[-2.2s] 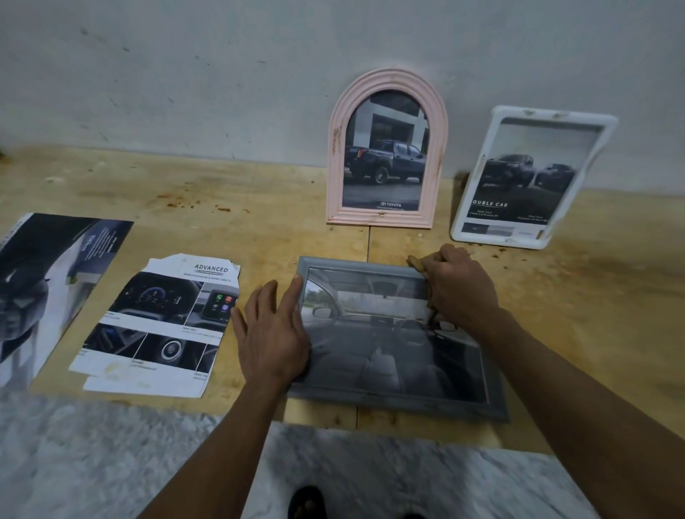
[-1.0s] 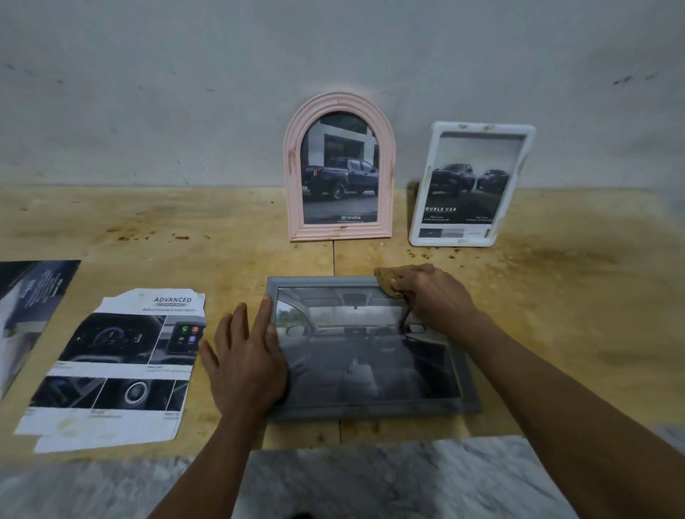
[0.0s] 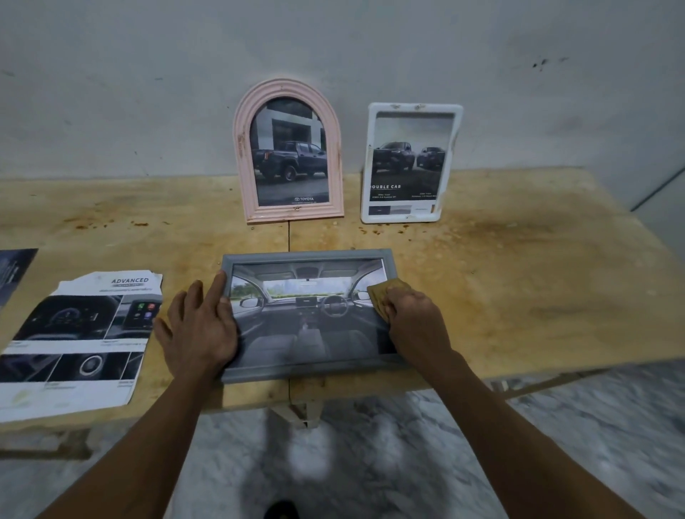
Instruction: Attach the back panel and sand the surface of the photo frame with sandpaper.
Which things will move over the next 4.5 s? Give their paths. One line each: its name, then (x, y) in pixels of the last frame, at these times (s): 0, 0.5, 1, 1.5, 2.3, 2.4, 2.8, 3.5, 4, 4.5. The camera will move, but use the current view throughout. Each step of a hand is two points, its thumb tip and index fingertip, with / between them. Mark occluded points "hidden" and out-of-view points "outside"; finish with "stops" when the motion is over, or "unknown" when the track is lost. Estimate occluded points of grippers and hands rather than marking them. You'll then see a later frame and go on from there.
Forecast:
crumpled brown sandpaper: (383, 295) (390, 337) (361, 248) (384, 275) (388, 341) (386, 340) (317, 351) (229, 373) (362, 358) (267, 364)
right hand: (403, 324)/(395, 314) (416, 339)/(400, 338) (382, 264)/(364, 243) (398, 287)/(389, 279) (387, 364)/(385, 348) (387, 358)/(383, 350) (305, 369)/(314, 350) (220, 386)/(202, 368) (367, 363)/(359, 359) (255, 386)/(246, 370)

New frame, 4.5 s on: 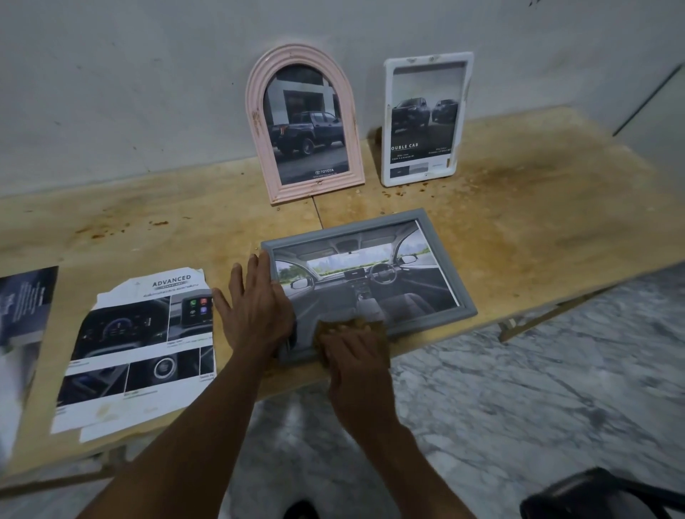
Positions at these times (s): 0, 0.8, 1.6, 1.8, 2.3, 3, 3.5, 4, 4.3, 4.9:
crumpled brown sandpaper: (342, 331) (282, 277) (406, 225) (403, 245) (328, 257) (384, 269) (363, 308) (418, 264) (463, 233) (460, 245)
left hand: (275, 283)/(261, 252) (254, 260)/(269, 252) (270, 286)/(258, 265) (276, 292)/(261, 274) (273, 294)/(259, 275) (272, 298)/(258, 279) (276, 296)/(258, 280) stops
right hand: (336, 354)/(324, 340) (279, 290)/(264, 285) (411, 220)/(405, 217) (415, 250)/(412, 251) (322, 266)/(315, 260) (395, 294)/(381, 283) (387, 326)/(364, 316) (454, 287)/(438, 281) (488, 253)/(472, 235) (477, 246)/(475, 241)

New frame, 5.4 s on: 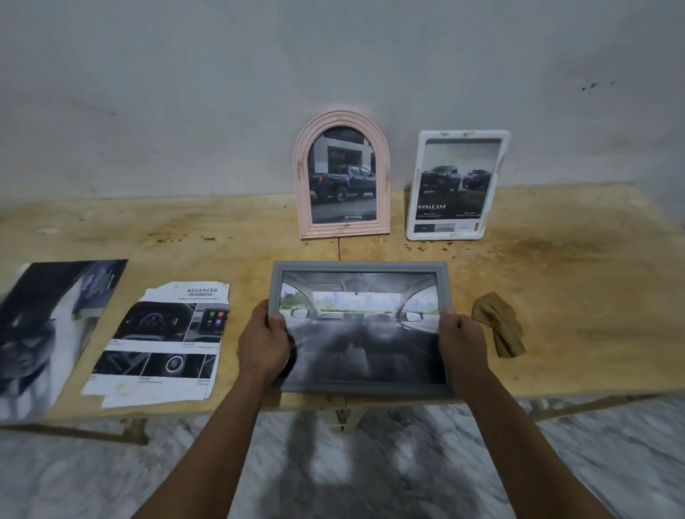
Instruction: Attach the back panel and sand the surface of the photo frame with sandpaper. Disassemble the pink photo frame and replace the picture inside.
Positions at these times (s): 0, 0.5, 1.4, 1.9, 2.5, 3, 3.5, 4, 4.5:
gray rectangular photo frame: (361, 326) (275, 300) (166, 182) (193, 176) (202, 176) stops
left hand: (271, 312)/(273, 304) (125, 282)/(148, 288) (67, 174)/(86, 172) (107, 168)/(121, 165) (124, 172)/(134, 167) (126, 166)/(130, 164) (175, 153)/(175, 163) (313, 203)/(292, 182) (302, 214)/(291, 207)
right hand: (451, 308)/(439, 328) (398, 242)/(378, 252) (247, 152)/(252, 150) (263, 155)/(269, 150) (266, 151)/(275, 146) (255, 155)/(274, 148) (291, 164)/(313, 148) (361, 183)/(389, 169) (370, 198)/(377, 180)

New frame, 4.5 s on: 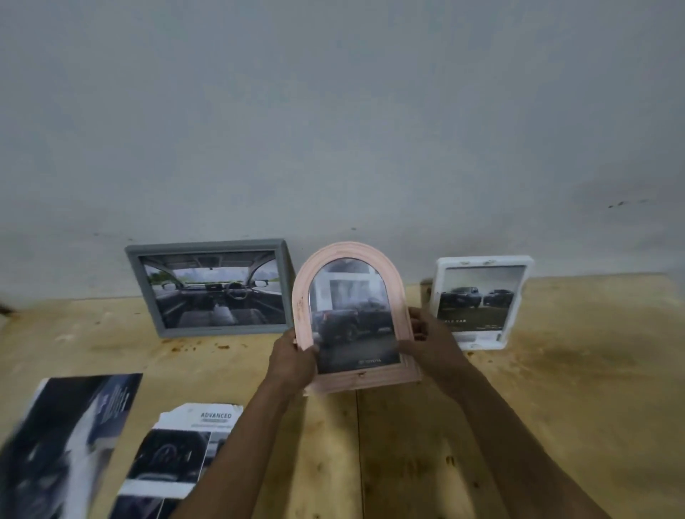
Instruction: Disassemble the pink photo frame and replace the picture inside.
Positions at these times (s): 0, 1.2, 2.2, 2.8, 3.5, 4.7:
pink arched photo frame: (353, 318) (368, 485) (362, 471) (361, 465) (362, 474) (361, 472)
brown arched back panel: hidden (368, 477) (362, 465) (360, 460) (336, 473) (335, 467)
arched pickup truck picture with white back: (353, 317) hidden hidden hidden (368, 474) (368, 474)
left hand: (317, 347)/(306, 331) (312, 494)/(287, 469) (314, 481)/(301, 480) (310, 450)/(282, 460) (283, 464)/(265, 488) (259, 459)/(239, 460)
right hand: (389, 342)/(395, 314) outside (397, 490)/(430, 454) (384, 491)/(429, 453) (406, 493)/(423, 457) (393, 498)/(426, 462)

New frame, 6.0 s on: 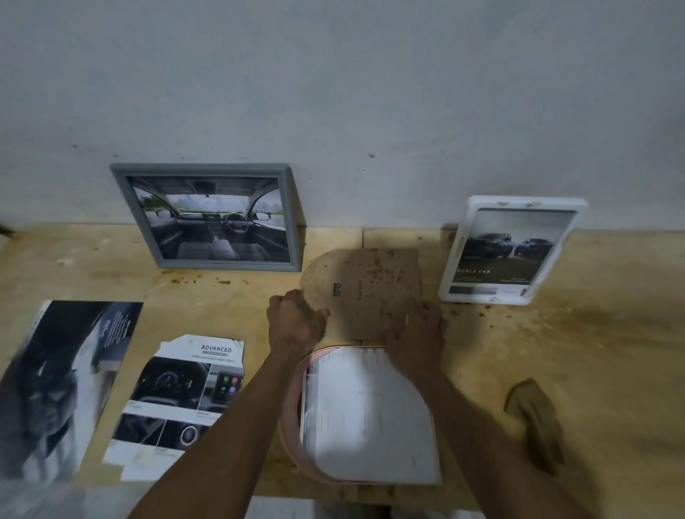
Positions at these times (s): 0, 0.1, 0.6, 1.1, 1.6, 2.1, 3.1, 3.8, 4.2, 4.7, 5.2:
arched pickup truck picture with white back: (367, 414) (367, 414) (367, 414) (367, 414) (363, 401) (362, 401) (368, 417) (107, 393) (26, 396) (48, 391) (46, 394)
left hand: (332, 308)/(308, 305) (323, 323)/(299, 315) (303, 427)/(292, 418) (302, 428)/(298, 428) (324, 423)/(298, 413) (332, 410)/(296, 413) (328, 414)/(307, 411) (31, 422)/(10, 412) outside (9, 386)/outside (23, 381)/(4, 363)
right hand: (391, 326)/(407, 304) (388, 347)/(408, 320) (375, 447)/(398, 405) (366, 453)/(387, 412) (361, 465)/(389, 414) (361, 467)/(387, 424) (391, 425)/(418, 369) (159, 404)/(141, 389) (54, 404)/(58, 395) (82, 395)/(69, 385) (103, 393)/(107, 386)

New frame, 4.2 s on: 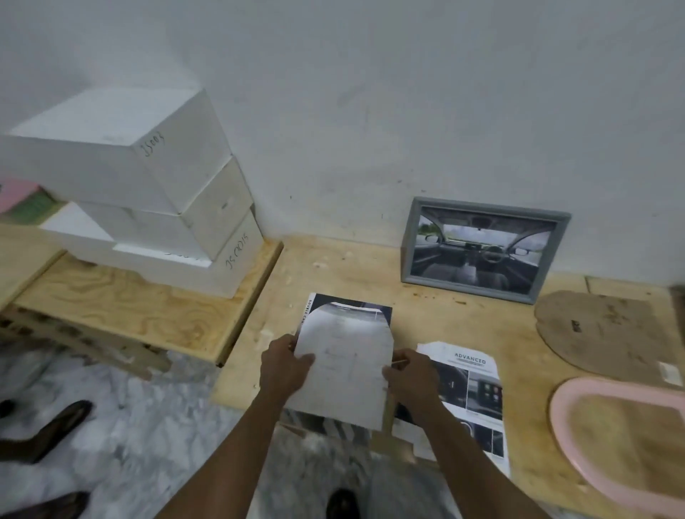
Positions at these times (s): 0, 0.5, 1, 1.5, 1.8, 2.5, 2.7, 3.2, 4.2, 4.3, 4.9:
arched 'ADVANCED' brochure picture: (458, 400) (458, 400) (458, 400) (448, 398) (452, 403) (542, 343) (625, 329) outside (661, 454) (650, 452) (638, 449)
left hand: (314, 355)/(302, 348) (310, 354)/(291, 344) (327, 352)/(305, 336) (419, 396)/(402, 382) (426, 390)/(413, 382) (514, 330)/(485, 324) (574, 278)/(575, 301) (652, 296)/(625, 298) (571, 423)/(558, 423) (579, 426)/(560, 421) (602, 451)/(567, 408)
right hand: (386, 373)/(385, 367) (372, 374)/(366, 363) (396, 376)/(397, 371) (475, 414)/(499, 413) (470, 423)/(496, 408) (593, 373)/(587, 355) (677, 372)/(648, 343) outside outside outside (678, 469)/(682, 438)

